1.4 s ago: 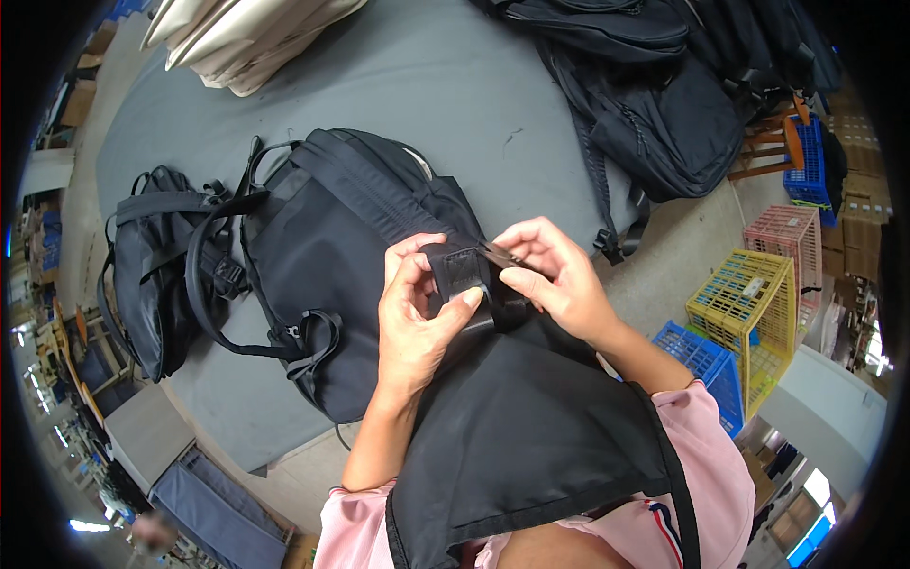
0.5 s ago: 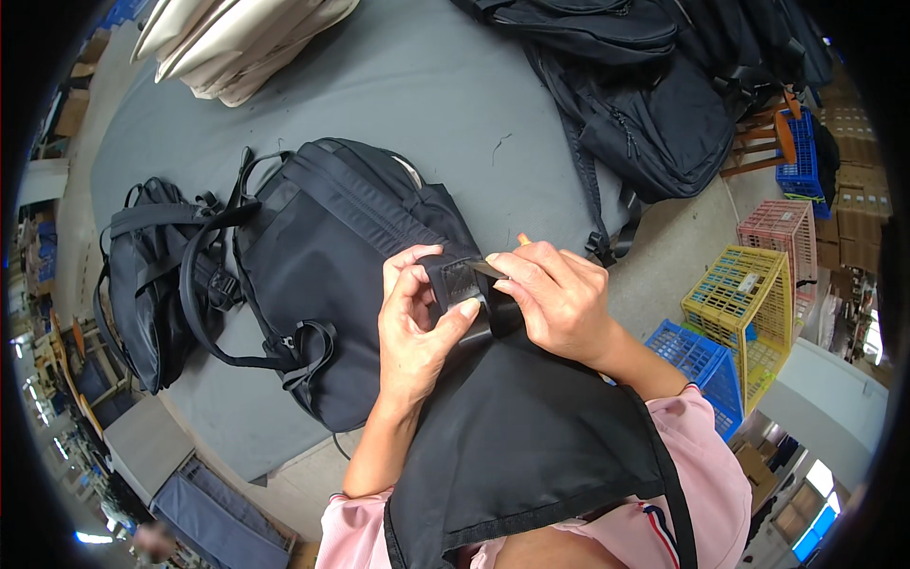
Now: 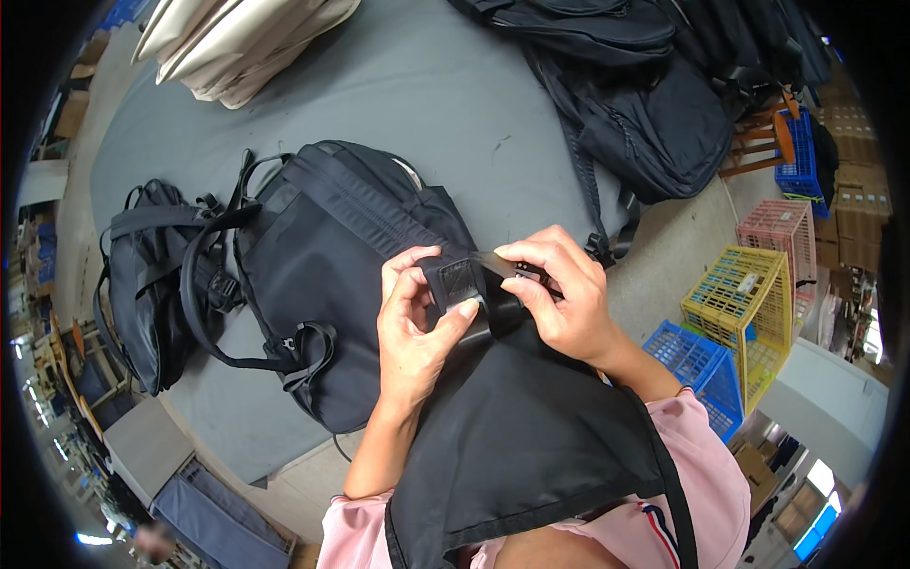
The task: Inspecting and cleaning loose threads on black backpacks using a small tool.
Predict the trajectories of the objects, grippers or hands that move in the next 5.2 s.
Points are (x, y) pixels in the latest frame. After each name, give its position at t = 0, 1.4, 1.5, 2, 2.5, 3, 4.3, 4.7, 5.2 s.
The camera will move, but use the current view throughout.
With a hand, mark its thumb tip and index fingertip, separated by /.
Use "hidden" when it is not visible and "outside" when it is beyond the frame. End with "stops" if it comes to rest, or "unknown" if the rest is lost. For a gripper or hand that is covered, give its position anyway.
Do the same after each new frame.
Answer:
thread snips with orange cord: (512, 269) (508, 282) (508, 284) (503, 281) (500, 284) (507, 285) (513, 294) (516, 295) (501, 296)
left hand: (475, 302)/(454, 275) (471, 311)/(457, 272) (471, 313)/(460, 272) (476, 318)/(463, 280) (477, 317)/(463, 278) (483, 311)/(462, 289) (486, 322)/(472, 285) (477, 317)/(468, 285) (474, 322)/(466, 285)
right hand: (508, 278)/(506, 249) (505, 289)/(513, 267) (506, 288)/(514, 270) (515, 293)/(515, 274) (513, 297)/(512, 275) (514, 297)/(518, 273) (518, 302)/(522, 278) (513, 302)/(519, 275) (516, 306)/(512, 284)

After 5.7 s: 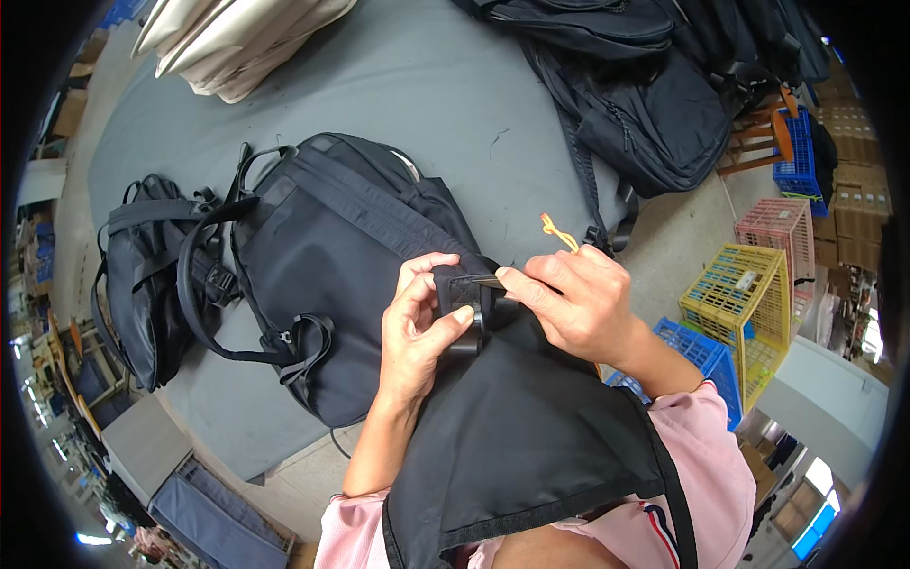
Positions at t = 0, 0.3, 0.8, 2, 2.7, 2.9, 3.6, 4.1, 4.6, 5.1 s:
thread snips with orange cord: (495, 282) (496, 282) (521, 274) (454, 239) (510, 219) (481, 252) (482, 251) (474, 251) (455, 254) (542, 240)
left hand: (469, 314)/(466, 283) (470, 316)/(466, 290) (473, 313)/(467, 282) (458, 321)/(502, 314) (445, 297)/(425, 277) (430, 295)/(422, 271) (438, 296)/(426, 273) (441, 306)/(424, 276) (446, 322)/(424, 271) (319, 317)/(303, 319)
right hand: (521, 289)/(509, 272) (534, 290)/(523, 274) (519, 284)/(523, 255) (438, 247)/(429, 247) (463, 225)/(452, 231) (470, 266)/(472, 239) (477, 261)/(473, 240) (475, 260)/(464, 237) (463, 263)/(450, 243) (515, 246)/(525, 236)

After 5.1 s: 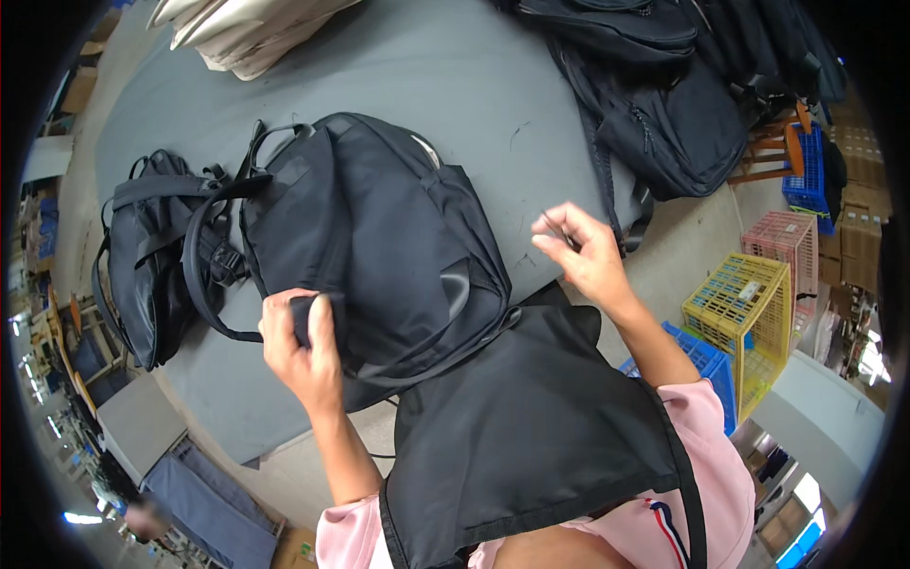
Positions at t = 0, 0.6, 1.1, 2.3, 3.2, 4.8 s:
black backpack: (373, 249) (387, 262) (381, 264) (369, 256) (370, 258) (359, 255)
thread snips with orange cord: (562, 235) (533, 295) (534, 244) (518, 276) (521, 280) (569, 205)
left hand: (332, 301)/(313, 302) (465, 339)/(456, 314) (490, 298)/(496, 260) (480, 278)/(492, 263) (479, 280)/(491, 270) (205, 264)/(159, 249)
right hand: (535, 239)/(545, 229) (508, 313)/(516, 295) (511, 246)/(516, 239) (523, 288)/(527, 263) (524, 289)/(532, 271) (548, 220)/(555, 200)

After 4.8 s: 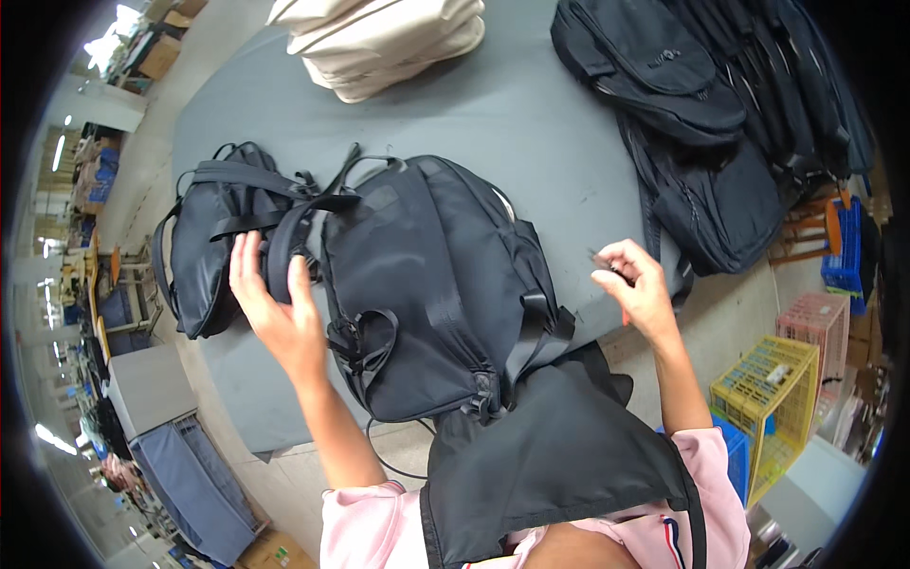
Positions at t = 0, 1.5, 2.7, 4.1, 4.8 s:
black backpack: (434, 284) (650, 62) (674, 126) (674, 118) (674, 118)
thread snips with orange cord: (613, 269) hidden (710, 270) (495, 351) (361, 188)
black backpack: (220, 228) (220, 228) (220, 228) (213, 256) (312, 335)
left hand: (295, 260)/(254, 235) outside (600, 100)/(584, 119) (215, 294)/(210, 275) (425, 453)/(441, 424)

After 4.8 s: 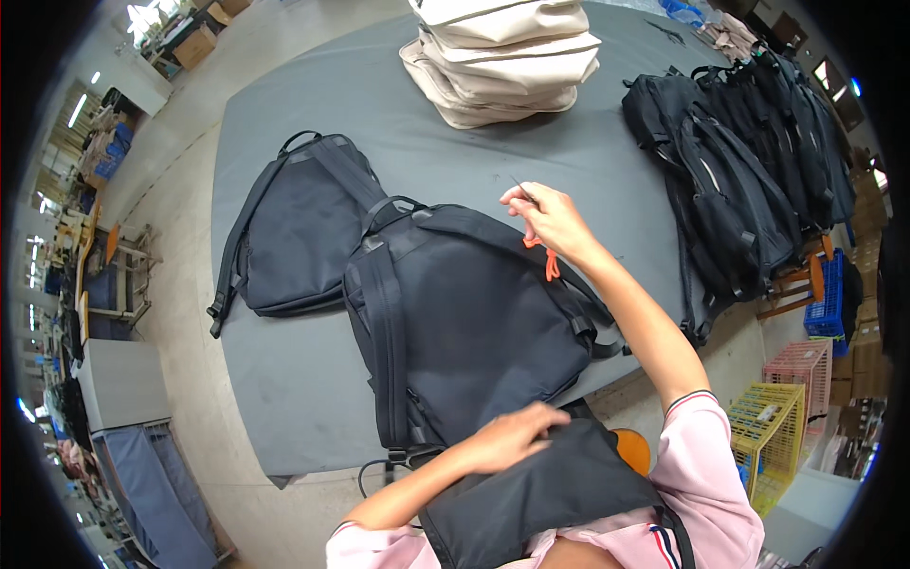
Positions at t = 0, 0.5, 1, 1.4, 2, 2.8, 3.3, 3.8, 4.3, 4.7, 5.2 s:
thread snips with orange cord: (529, 199) (489, 233) (453, 189) (448, 190) (443, 192) (433, 187) (433, 181) (431, 182) (451, 174) (458, 166) (443, 182)
black backpack: (469, 324) (445, 234) (407, 164) (401, 170) (382, 175) (354, 169) (350, 167) (351, 167) (357, 168) (354, 173) (362, 175)
left hand: (551, 452)/(563, 423) (408, 206)/(408, 181) (407, 184)/(419, 181) (405, 183)/(417, 181) (413, 176)/(416, 190) (415, 173)/(414, 184) (403, 165)/(414, 183) stops
right hand: (513, 195)/(506, 199) (468, 240)/(483, 234) (444, 196)/(451, 186) (443, 195)/(445, 192) (440, 197)/(441, 191) (447, 187)/(440, 180) (446, 187)/(439, 174) (446, 187)/(435, 174) (440, 193)/(435, 172) (440, 188)/(448, 185) (449, 188)/(440, 174)

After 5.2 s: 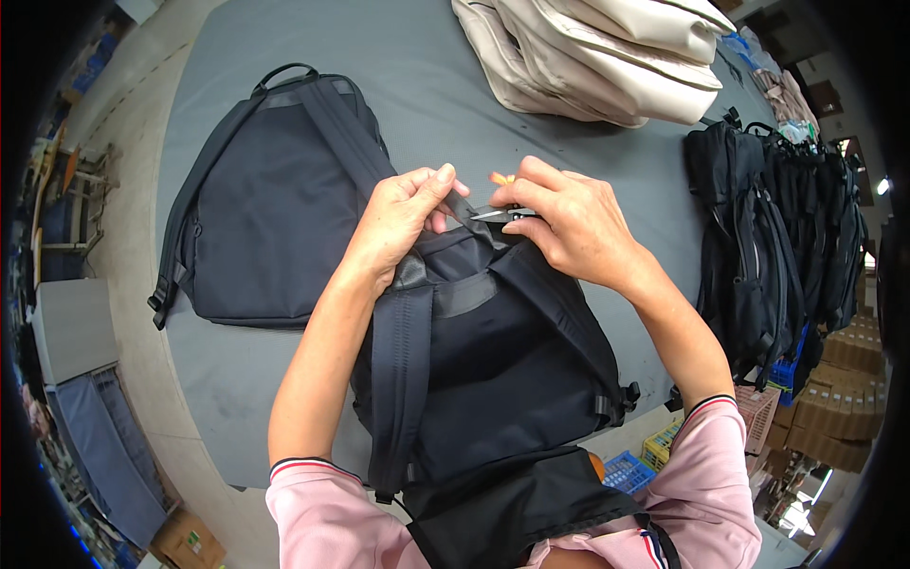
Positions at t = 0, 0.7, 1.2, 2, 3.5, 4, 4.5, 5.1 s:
thread snips with orange cord: (506, 215) (514, 209) (516, 205) (503, 180) (449, 178) (447, 173) (441, 214) (447, 207)
black backpack: (488, 356) (487, 354) (487, 355) (483, 352) (476, 349) stops
left hand: (455, 165)/(464, 196) (450, 160)/(462, 194) (448, 159)/(462, 193) (417, 151)/(447, 177) (422, 222)/(394, 215) (426, 233)/(427, 222) (422, 233)/(423, 228) (422, 242)/(425, 224)
right hand: (513, 226)/(506, 202) (521, 224)/(512, 202) (513, 222)/(508, 199) (489, 190)/(491, 158) (437, 192)/(437, 178) (433, 191)/(439, 169) (450, 221)/(446, 204) (454, 214)/(450, 198)

